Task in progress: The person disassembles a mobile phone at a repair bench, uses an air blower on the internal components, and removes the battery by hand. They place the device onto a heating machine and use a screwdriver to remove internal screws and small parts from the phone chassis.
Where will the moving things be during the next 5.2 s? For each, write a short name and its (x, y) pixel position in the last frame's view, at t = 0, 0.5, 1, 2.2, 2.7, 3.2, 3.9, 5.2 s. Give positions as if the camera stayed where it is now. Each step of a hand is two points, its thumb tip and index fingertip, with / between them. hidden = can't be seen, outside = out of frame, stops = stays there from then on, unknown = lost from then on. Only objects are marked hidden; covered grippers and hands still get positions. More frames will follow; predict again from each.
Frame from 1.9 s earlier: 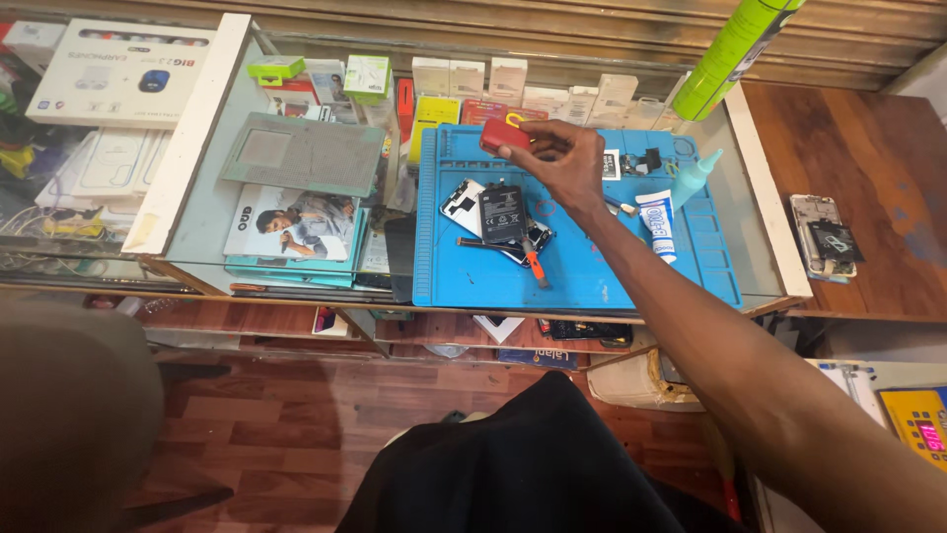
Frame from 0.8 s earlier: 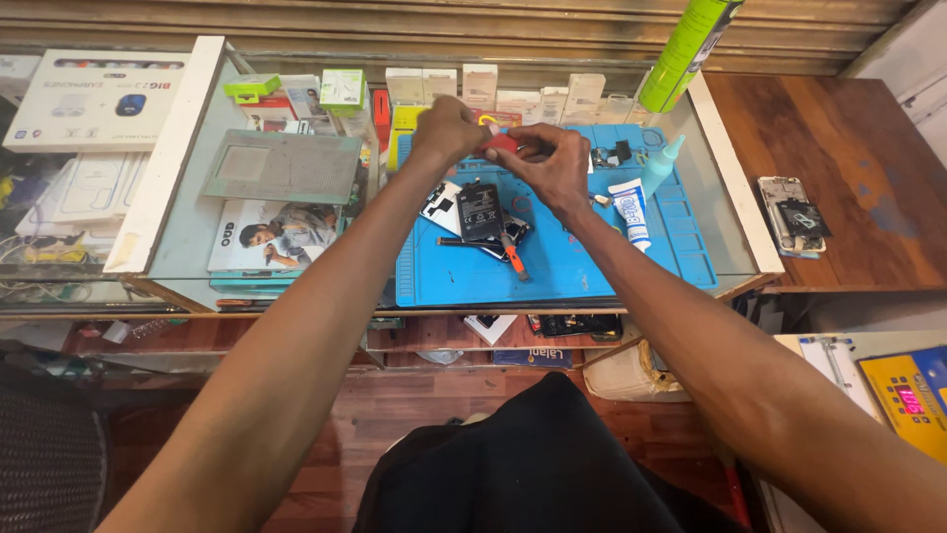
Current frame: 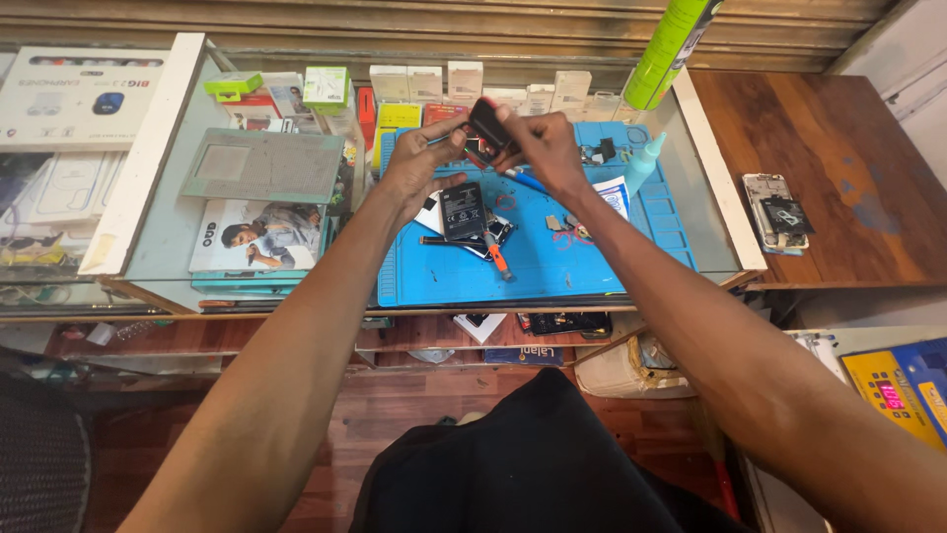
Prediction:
small red box: (485, 130) (413, 147) (371, 164) hidden hidden hidden hidden hidden
left hand: (465, 135)/(469, 120) (405, 134)/(409, 133) (350, 156)/(347, 144) outside outside outside outside outside
right hand: (501, 111)/(493, 142) (451, 164)/(451, 149) (491, 177)/(490, 175) outside outside outside outside outside

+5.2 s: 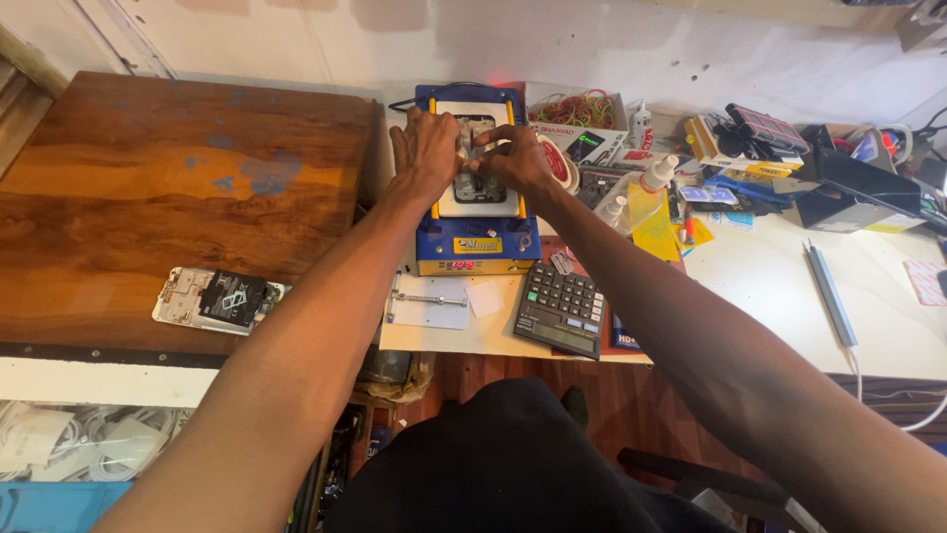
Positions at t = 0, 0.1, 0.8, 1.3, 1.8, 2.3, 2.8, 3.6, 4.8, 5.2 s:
left hand: (459, 163)/(449, 149) (459, 163)/(448, 149) (456, 154)/(450, 145) (450, 155)/(447, 151) (438, 149)/(446, 147) (445, 145)/(449, 145) (442, 152)/(440, 146) (452, 144)/(438, 136) (442, 131)/(436, 140) (442, 131)/(437, 139)
right hand: (474, 167)/(480, 147) (477, 166)/(475, 146) (483, 161)/(472, 155) (483, 159)/(476, 154) (475, 155)/(468, 157) (480, 158)/(477, 161) (482, 163)/(476, 161) (484, 162)/(482, 158) (498, 147)/(492, 146) (492, 153)/(494, 146)

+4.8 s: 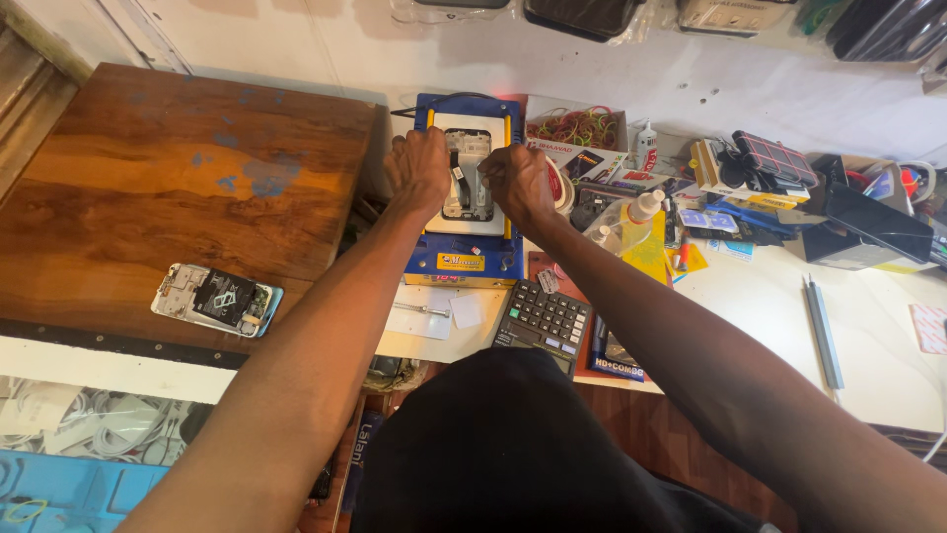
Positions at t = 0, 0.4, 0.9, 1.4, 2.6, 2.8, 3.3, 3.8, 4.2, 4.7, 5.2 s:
left hand: (438, 151)/(433, 159) (439, 151)/(434, 158) (440, 154)/(433, 159) (437, 153)/(432, 160) (432, 172)/(432, 181) (430, 169)/(434, 180) (431, 175)/(437, 176) (431, 174)/(436, 175) (438, 142)/(442, 147) (376, 121)/(447, 151) (439, 177)/(437, 174)
right hand: (493, 169)/(487, 169) (488, 175)/(490, 168) (487, 176)/(488, 170) (485, 178)/(489, 169) (478, 188)/(479, 182) (480, 183)/(475, 181) (476, 180)/(474, 176) (473, 181)/(475, 174) (485, 140)/(473, 150) (547, 130)/(485, 148) (481, 175)/(478, 167)

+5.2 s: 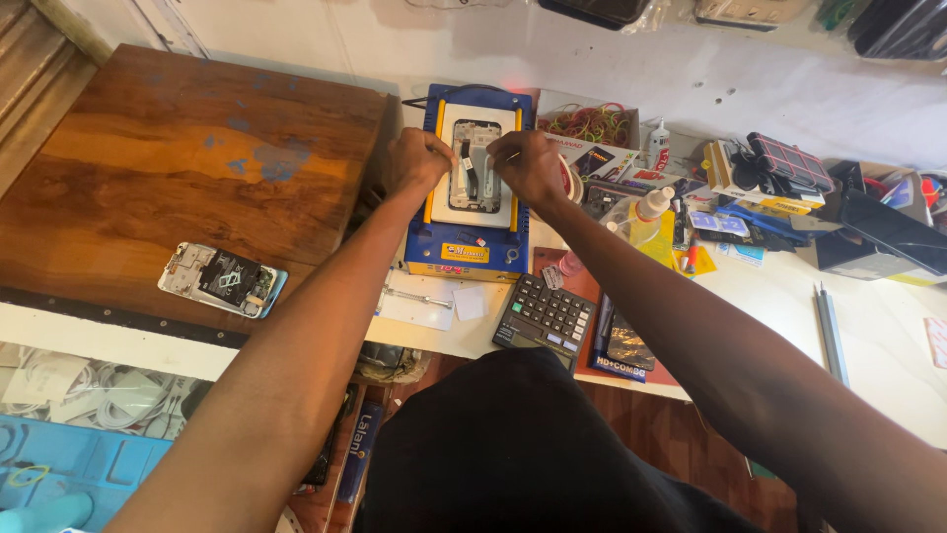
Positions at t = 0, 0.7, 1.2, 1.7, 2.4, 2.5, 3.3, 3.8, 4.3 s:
left hand: (453, 160)/(450, 157) (455, 174)/(446, 161) (457, 171)/(448, 157) (457, 169)/(449, 158) (460, 170)/(449, 157) (458, 166)/(450, 157) (450, 194)/(448, 192) (468, 240)/(454, 244) (499, 227)/(486, 230)
right hand: (496, 157)/(492, 150) (479, 177)/(481, 172) (463, 180)/(473, 166) (465, 184)/(473, 170) (470, 185)/(474, 161) (468, 182)/(473, 161) (521, 255)/(532, 220) (529, 307)/(548, 286) (528, 291)/(553, 261)

